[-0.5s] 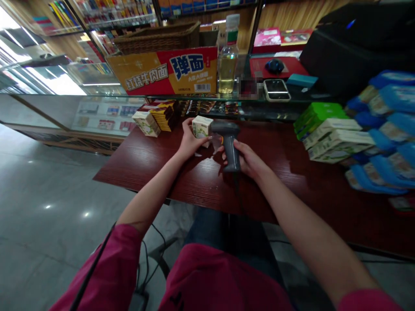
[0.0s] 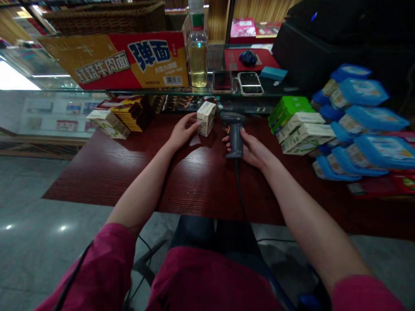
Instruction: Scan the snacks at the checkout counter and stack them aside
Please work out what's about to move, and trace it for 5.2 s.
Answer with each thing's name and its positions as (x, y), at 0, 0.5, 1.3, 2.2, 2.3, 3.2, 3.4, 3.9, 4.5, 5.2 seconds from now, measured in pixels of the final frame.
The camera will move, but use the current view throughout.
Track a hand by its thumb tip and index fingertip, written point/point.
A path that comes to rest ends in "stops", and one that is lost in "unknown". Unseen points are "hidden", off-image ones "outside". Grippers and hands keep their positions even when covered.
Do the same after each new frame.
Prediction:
gray handheld barcode scanner: (234, 131) (231, 140) (257, 144) (357, 196) (358, 200) (270, 167) (202, 155) (166, 152) (208, 143) (203, 149)
white and green snack box pack: (206, 117) (202, 117) (213, 128) (269, 151) (285, 155) (311, 151) stops
white and green snack box pack: (109, 124) (109, 124) (109, 124) (109, 124) (109, 124) (109, 124) (109, 124) (111, 125) (160, 140) (179, 118)
left hand: (200, 123)/(199, 115) (206, 119)/(199, 113) (217, 133)/(208, 113) (264, 163)/(258, 144) (276, 162)/(271, 148) (227, 143)/(230, 132) (139, 129)/(125, 119) (124, 131)/(103, 122) (162, 156)/(160, 137) (181, 122)/(175, 122)
right hand: (238, 127)/(228, 132) (236, 145)/(223, 140) (264, 152)/(245, 141) (359, 211)/(336, 187) (364, 215)/(341, 190) (274, 172)/(262, 160) (204, 158)/(197, 152) (167, 153)/(161, 153) (209, 144)/(201, 142) (206, 151)/(198, 150)

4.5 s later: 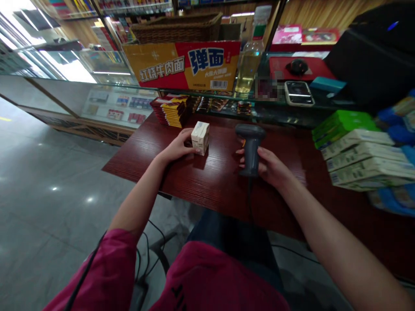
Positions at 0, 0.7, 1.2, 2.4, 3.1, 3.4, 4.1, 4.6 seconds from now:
gray handheld barcode scanner: (250, 147) (245, 152) (249, 151) outside outside (280, 173) (224, 144) (223, 147)
white and green snack box pack: (200, 137) (218, 119) (219, 122) (331, 184) (363, 183) (374, 193) stops
red and yellow snack packet: hidden hidden hidden hidden hidden hidden (163, 104) (203, 120)
left hand: (200, 152)/(200, 134) (220, 124)/(213, 123) (220, 129)/(216, 119) (316, 195)/(328, 176) (338, 196)/(337, 180) (215, 135)/(213, 127) (160, 114)/(163, 103) (193, 121)/(194, 117)
right hand: (253, 147)/(242, 145) (250, 154)/(238, 152) (254, 154)/(242, 151) outside/(410, 232) outside (286, 182)/(271, 167) (229, 143)/(218, 144) (228, 151)/(218, 150)

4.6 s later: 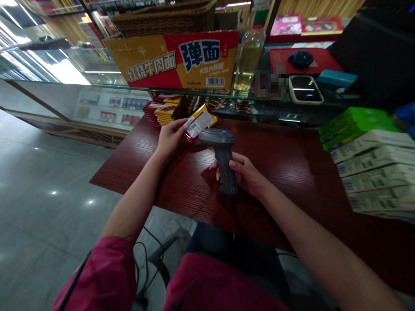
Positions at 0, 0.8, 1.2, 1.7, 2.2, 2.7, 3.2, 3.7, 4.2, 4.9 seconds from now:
gray handheld barcode scanner: (222, 155) (225, 155) (288, 154) (336, 178) (330, 175) (231, 142) (230, 147) (233, 149) (239, 147) (353, 152)
red and yellow snack packet: (200, 122) (204, 132) (242, 143) (304, 133) (305, 131) (305, 131) (305, 131) (305, 131) (305, 131) hidden
red and yellow snack packet: hidden hidden hidden hidden hidden hidden (203, 119) (210, 132) (210, 131) (326, 128)
left hand: (189, 125)/(190, 120) (195, 131)/(198, 127) (228, 151)/(236, 144) (287, 139)/(300, 136) (269, 132)/(284, 123) (155, 119)/(157, 104) (190, 117)/(192, 115) (202, 125)/(204, 124) (201, 125)/(204, 124) (299, 131)/(305, 131)
right hand: (228, 162)/(217, 159) (227, 156)/(217, 153) (297, 157)/(276, 150) (350, 182)/(321, 172) (341, 177)/(313, 168) (234, 140)/(226, 143) (226, 163)/(225, 151) (234, 153)/(227, 151) (240, 153)/(232, 150) (353, 155)/(342, 153)

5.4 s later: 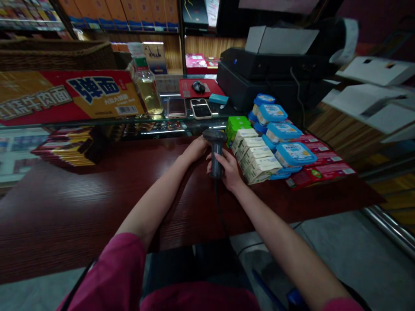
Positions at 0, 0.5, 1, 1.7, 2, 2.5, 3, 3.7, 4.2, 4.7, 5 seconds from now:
gray handheld barcode scanner: (216, 150) (160, 161) (151, 164) (143, 172) (146, 170) (216, 151) (229, 156) (147, 163) (147, 167) (144, 171) (154, 165)
red and yellow snack packet: hidden hidden (49, 148) (122, 157) (121, 157) (190, 139) (219, 134) (202, 137) stops
red and yellow snack packet: hidden hidden hidden hidden hidden hidden hidden hidden (111, 146) (133, 158) (131, 152)
left hand: (208, 145)/(214, 144) (86, 156)/(78, 134) (64, 153)/(69, 145) (120, 156)/(123, 152) (119, 155)/(121, 151) (183, 144)/(187, 138) (210, 141)/(219, 135) (57, 163)/(58, 142) (95, 150)/(95, 144) (123, 156)/(125, 152) (120, 153)/(120, 150)
right hand: (214, 154)/(213, 154) (162, 160)/(158, 162) (145, 171)/(152, 172) (136, 185)/(146, 181) (140, 182)/(149, 179) (208, 160)/(214, 163) (222, 158)/(225, 162) (142, 170)/(153, 170) (141, 183)/(150, 179) (140, 187)/(147, 180) (146, 178)/(157, 175)

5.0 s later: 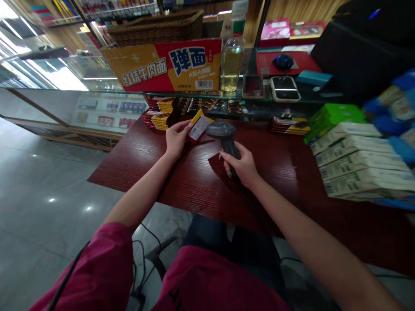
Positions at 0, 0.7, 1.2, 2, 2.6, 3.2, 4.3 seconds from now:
gray handheld barcode scanner: (226, 141) (314, 150) (316, 154) (221, 145) (213, 150) (276, 148) (273, 150)
red and yellow snack packet: (200, 125) (299, 120) (290, 120) (290, 120) (290, 120) (290, 120) hidden
red and yellow snack packet: hidden hidden hidden (174, 120) (198, 136) (239, 116) (292, 118)
left hand: (193, 124)/(192, 121) (285, 129)/(296, 125) (256, 130)/(270, 122) (173, 122)/(176, 119) (192, 130)/(195, 129) (227, 119)/(235, 114) (215, 124)/(226, 112)
right hand: (218, 151)/(224, 152) (301, 156)/(303, 159) (302, 158)/(305, 162) (218, 155)/(221, 157) (209, 159)/(213, 158) (269, 153)/(270, 158) (268, 153)/(267, 154)

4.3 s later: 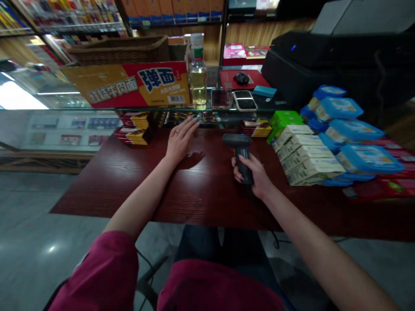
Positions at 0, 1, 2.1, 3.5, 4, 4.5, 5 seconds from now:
gray handheld barcode scanner: (241, 153) (193, 149) (278, 158) (194, 147) (190, 155) (192, 156) (272, 169)
red and yellow snack packet: hidden (173, 139) (256, 122) stops
red and yellow snack packet: hidden hidden hidden (132, 135) (171, 143) (171, 143) (243, 123)
left hand: (190, 135)/(199, 123) (164, 137)/(166, 136) (243, 128)/(252, 122) (130, 142)/(135, 134) (166, 140)/(167, 137) (166, 140)/(168, 136) (228, 124)/(234, 120)
right hand: (237, 157)/(238, 157) (185, 156)/(188, 151) (270, 161)/(268, 157) (187, 152)/(189, 149) (182, 161)/(185, 158) (184, 161)/(188, 158) (264, 170)/(262, 166)

